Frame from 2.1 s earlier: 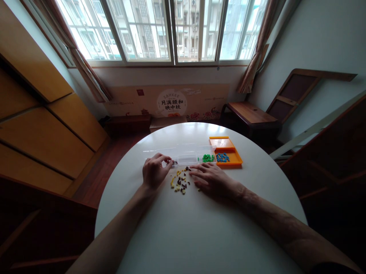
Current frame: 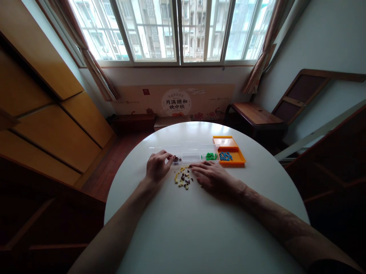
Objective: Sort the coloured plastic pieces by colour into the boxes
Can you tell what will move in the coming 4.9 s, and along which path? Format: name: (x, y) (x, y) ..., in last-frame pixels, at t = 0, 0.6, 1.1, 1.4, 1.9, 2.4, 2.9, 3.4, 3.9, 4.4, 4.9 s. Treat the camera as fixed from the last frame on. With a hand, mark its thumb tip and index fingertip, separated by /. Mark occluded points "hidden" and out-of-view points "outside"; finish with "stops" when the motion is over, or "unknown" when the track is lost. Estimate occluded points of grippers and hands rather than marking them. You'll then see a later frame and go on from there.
small dark brown plastic piece: hidden hidden hidden hidden hidden hidden hidden (196, 168) (198, 171) (195, 173) (175, 160)
left hand: (173, 156)/(172, 159) (172, 156)/(171, 159) (172, 156)/(171, 160) (171, 156)/(170, 160) (172, 156)/(171, 160) (172, 157)/(170, 161) (171, 157)/(170, 161) (174, 157)/(173, 160) (196, 174)/(194, 171) (192, 172)/(192, 172) (174, 158)/(174, 159)
right hand: (198, 179)/(190, 171) (199, 178)/(193, 172) (200, 177)/(194, 172) (200, 177)/(195, 172) (200, 176)/(195, 171) (199, 177)/(194, 171) (200, 176)/(194, 171) (201, 174)/(196, 172) (200, 172)/(200, 171) (198, 175)/(198, 173) (198, 182)/(191, 181)

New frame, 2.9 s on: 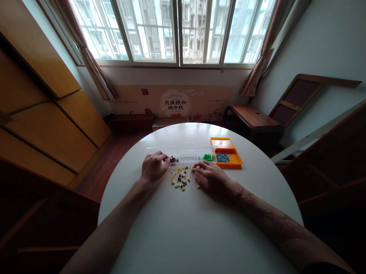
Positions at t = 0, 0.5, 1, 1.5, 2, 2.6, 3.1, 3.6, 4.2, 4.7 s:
small dark brown plastic piece: hidden (194, 169) (195, 172) (192, 175) (172, 161) hidden hidden hidden hidden hidden
small dark brown plastic piece: (188, 180) (188, 180) hidden hidden hidden hidden hidden (196, 171) (195, 175) (194, 176)
left hand: (169, 158)/(168, 162) (171, 158)/(171, 161) (193, 176)/(191, 172) (189, 174)/(189, 173) (171, 159)/(171, 160) (172, 158)/(171, 160) (182, 166)/(183, 170) (190, 174)/(189, 175) (194, 176)/(193, 177) (193, 176)/(193, 177)
right hand: (197, 178)/(191, 173) (198, 175)/(193, 173) (197, 173)/(197, 173) (195, 176)/(195, 174) (195, 184)/(187, 183) (197, 181)/(196, 183) (197, 180)/(196, 181) (198, 172)/(198, 174) (197, 177)/(197, 176) (196, 178)/(197, 178)

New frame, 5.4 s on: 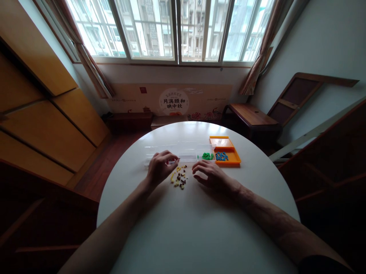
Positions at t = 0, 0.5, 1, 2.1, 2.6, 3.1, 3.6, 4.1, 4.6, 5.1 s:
small dark brown plastic piece: hidden hidden (189, 177) (192, 175) (173, 157) hidden hidden hidden hidden hidden
small dark brown plastic piece: hidden hidden hidden hidden (179, 177) (179, 177) (179, 177) (178, 170) (173, 156) hidden
left hand: (178, 161)/(177, 161) (175, 161)/(174, 162) (181, 172)/(181, 172) (190, 175)/(190, 175) (172, 157)/(172, 158) (170, 157)/(169, 158) (177, 179)/(179, 178) (179, 170)/(178, 171) (172, 156)/(172, 157) (181, 180)/(180, 178)
right hand: (195, 176)/(195, 176) (195, 182)/(186, 181) (194, 182)/(191, 183) (194, 175)/(194, 176) (196, 175)/(196, 175) (197, 175)/(195, 177) stops

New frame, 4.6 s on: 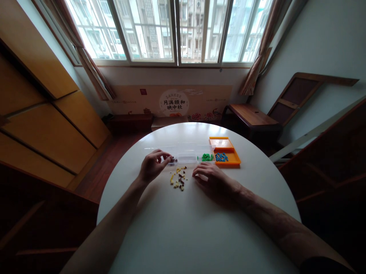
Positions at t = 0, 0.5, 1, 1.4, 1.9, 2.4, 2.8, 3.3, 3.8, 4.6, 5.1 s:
small dark brown plastic piece: (180, 177) (179, 177) (170, 156) hidden hidden hidden hidden hidden hidden hidden hidden
small dark brown plastic piece: hidden hidden (181, 178) (181, 178) (180, 177) (175, 160) (177, 161) (172, 157) hidden hidden hidden
left hand: (171, 158)/(171, 158) (180, 181)/(180, 179) (170, 156)/(170, 156) (176, 163)/(175, 164) (179, 176)/(181, 176) (175, 161)/(175, 162) (178, 162)/(176, 163) (172, 156)/(171, 157) (179, 169)/(179, 170) (178, 182)/(180, 182) (177, 181)/(178, 181)

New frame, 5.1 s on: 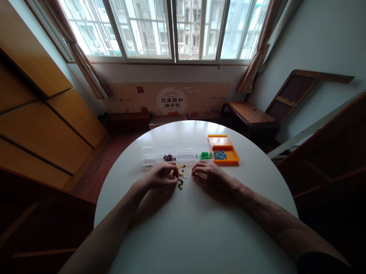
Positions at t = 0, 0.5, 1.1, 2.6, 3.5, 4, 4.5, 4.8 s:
small dark brown plastic piece: (178, 179) (178, 177) (174, 160) hidden hidden hidden hidden hidden
small dark brown plastic piece: hidden hidden hidden (180, 170) (171, 156) hidden hidden hidden
left hand: (176, 180)/(177, 180) (179, 178)/(178, 179) (174, 161)/(172, 164) (181, 172)/(179, 173) (171, 157)/(169, 158) (167, 155)/(166, 156) (181, 171)/(182, 170) (182, 172)/(183, 172)

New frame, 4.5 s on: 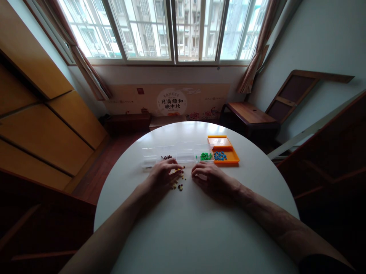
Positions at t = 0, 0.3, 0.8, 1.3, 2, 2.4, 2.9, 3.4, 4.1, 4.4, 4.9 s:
small dark brown plastic piece: hidden hidden (185, 177) (185, 175) (184, 174) (179, 166) (171, 157) hidden hidden hidden hidden
left hand: (181, 172)/(182, 171) (182, 174)/(183, 174) (183, 176)/(184, 176) (183, 175)/(182, 175) (181, 174)/(182, 175) (178, 166)/(178, 168) (169, 157)/(170, 158) (171, 158)/(171, 159) (183, 170)/(186, 168) (182, 170)/(184, 171) (178, 165)/(178, 166)

